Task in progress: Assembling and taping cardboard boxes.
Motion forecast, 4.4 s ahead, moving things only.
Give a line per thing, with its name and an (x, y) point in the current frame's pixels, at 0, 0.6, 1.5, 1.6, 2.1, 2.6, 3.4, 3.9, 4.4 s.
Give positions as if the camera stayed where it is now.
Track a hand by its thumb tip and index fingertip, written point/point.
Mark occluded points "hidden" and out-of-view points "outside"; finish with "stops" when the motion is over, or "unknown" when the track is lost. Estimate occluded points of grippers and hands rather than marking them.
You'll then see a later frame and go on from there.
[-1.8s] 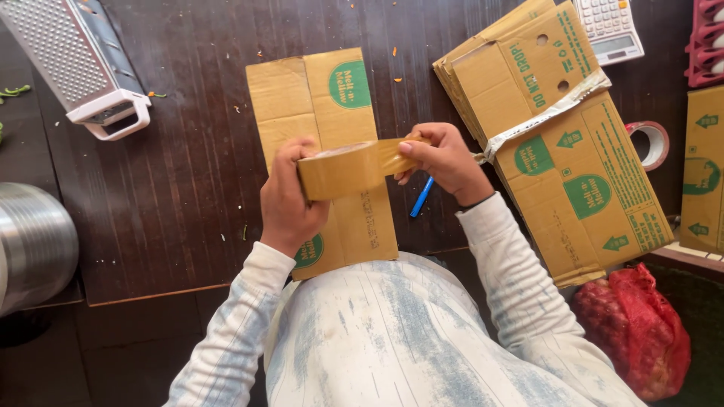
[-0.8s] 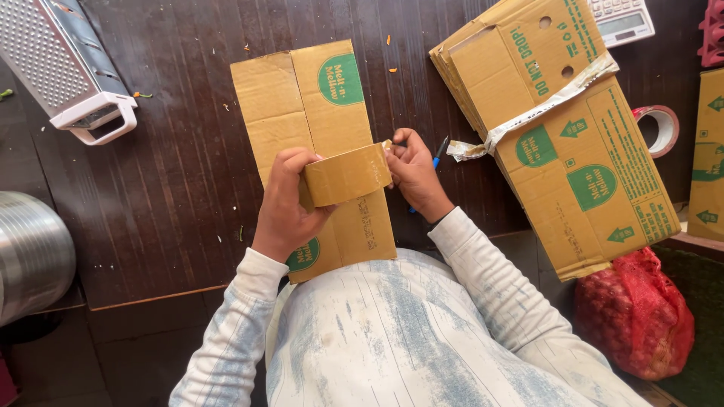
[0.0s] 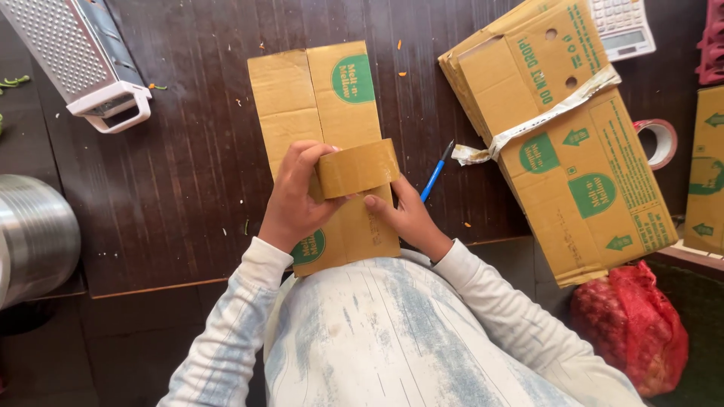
brown packing tape roll: (356, 168) (356, 173) (353, 180) (349, 181) (347, 185) (351, 187) (297, 201) (222, 215) (225, 204)
cardboard box with green logos: (326, 158) (321, 169) (316, 177) (316, 177) (326, 169) (329, 168) (331, 173) (331, 171) (315, 146)
left hand: (356, 195)/(333, 151) (356, 197)/(329, 159) (351, 213)/(330, 165) (348, 213)/(326, 165) (346, 218)/(329, 166) (348, 220)/(332, 171) (289, 227)/(288, 180) (242, 237)/(237, 189) (244, 222)/(242, 183)
right hand: (372, 199)/(374, 168) (329, 278)/(319, 235) (376, 95)/(373, 100) (328, 39)/(318, 37) (303, 58)/(296, 64) (314, 90)/(298, 68) (312, 95)/(300, 75) (312, 90)/(304, 75) (311, 111)/(293, 73)

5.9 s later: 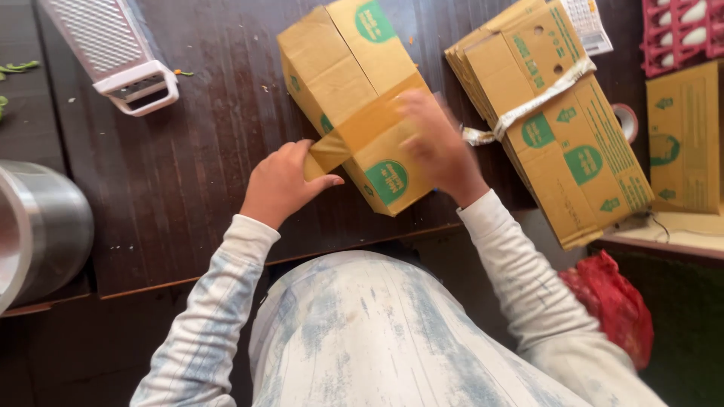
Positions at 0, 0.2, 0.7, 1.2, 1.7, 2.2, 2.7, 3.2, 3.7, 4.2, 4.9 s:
brown packing tape roll: (316, 161) (314, 160) (290, 172) (287, 179) (287, 182) (284, 178) (286, 184) (259, 193) (256, 195) (265, 202) (353, 114)
cardboard box with green logos: (362, 104) (362, 104) (362, 104) (362, 104) (362, 104) (362, 104) (362, 104) (362, 104) (362, 104) (362, 104) (378, 99)
blue pen: (454, 144) (454, 144) (499, 155) (323, 161) (308, 156) (323, 143) (319, 141) (331, 128) (314, 102) (349, 96) (437, 78)
left hand: (338, 182)/(306, 145) (338, 185)/(306, 140) (299, 165)/(295, 147) (291, 167)/(288, 175) (290, 171)/(290, 174) (285, 169)/(287, 169) (300, 165)/(295, 157) (268, 175)/(263, 172) (265, 178)/(262, 174) (272, 179)/(267, 178) (347, 78)/(346, 76)
right hand: (426, 135)/(421, 103) (506, 148)/(512, 137) (510, 170)/(502, 148) (315, 165)/(322, 159) (295, 159)/(304, 155) (317, 145)/(318, 139) (313, 182)/(317, 157) (325, 165)/(329, 145) (312, 143)/(312, 120) (328, 132)/(349, 104) (417, 63)/(428, 62)

